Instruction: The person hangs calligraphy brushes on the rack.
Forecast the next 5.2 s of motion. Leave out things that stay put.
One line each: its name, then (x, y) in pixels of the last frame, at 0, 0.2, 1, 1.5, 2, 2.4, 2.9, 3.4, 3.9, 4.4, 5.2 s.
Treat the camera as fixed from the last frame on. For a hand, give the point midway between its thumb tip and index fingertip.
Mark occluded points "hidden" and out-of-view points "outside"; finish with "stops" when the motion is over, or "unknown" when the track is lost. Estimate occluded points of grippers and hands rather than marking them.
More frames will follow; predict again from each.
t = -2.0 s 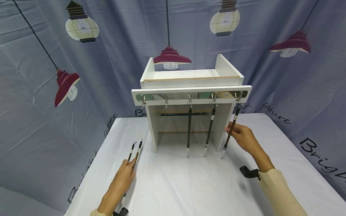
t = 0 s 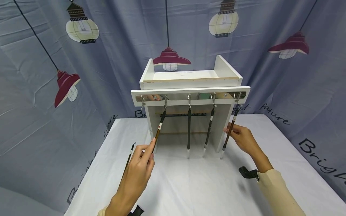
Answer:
brown-handled calligraphy brush: (154, 144) (155, 143) (158, 142) (161, 139) (164, 135) (166, 133) stops
left hand: (157, 148) (158, 148) (161, 147) (164, 146) (168, 140) (170, 137) (172, 137) (170, 138) (153, 145) (140, 152) (132, 162)

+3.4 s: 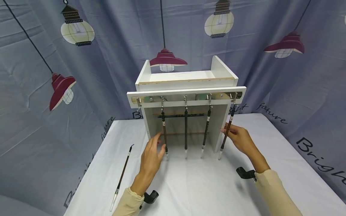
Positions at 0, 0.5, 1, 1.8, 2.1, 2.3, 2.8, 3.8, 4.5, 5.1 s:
dark-handled calligraphy brush: (123, 172) (123, 172) (123, 172) (122, 174) (122, 174) (122, 174) (122, 174) (122, 173) (121, 163) (121, 155)
left hand: (167, 139) (151, 147) (138, 153) (130, 163) (129, 164) (130, 165) (131, 164) (130, 165) (128, 156) (128, 150)

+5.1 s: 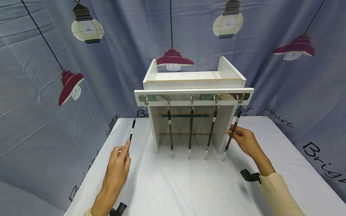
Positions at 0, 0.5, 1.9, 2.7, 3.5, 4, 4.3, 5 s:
dark-handled calligraphy brush: (127, 152) (130, 149) (135, 144) stops
left hand: (133, 147) (134, 145) (140, 144) (140, 145) (139, 144) stops

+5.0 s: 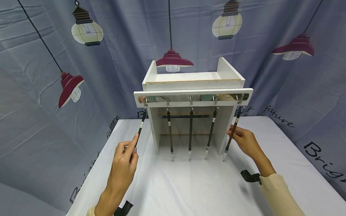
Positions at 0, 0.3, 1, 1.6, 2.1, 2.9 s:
dark-handled calligraphy brush: (136, 143) (136, 143) (140, 142) (145, 139) (147, 136) (150, 135)
left hand: (140, 143) (140, 143) (143, 144) (149, 141) (150, 138) (153, 133)

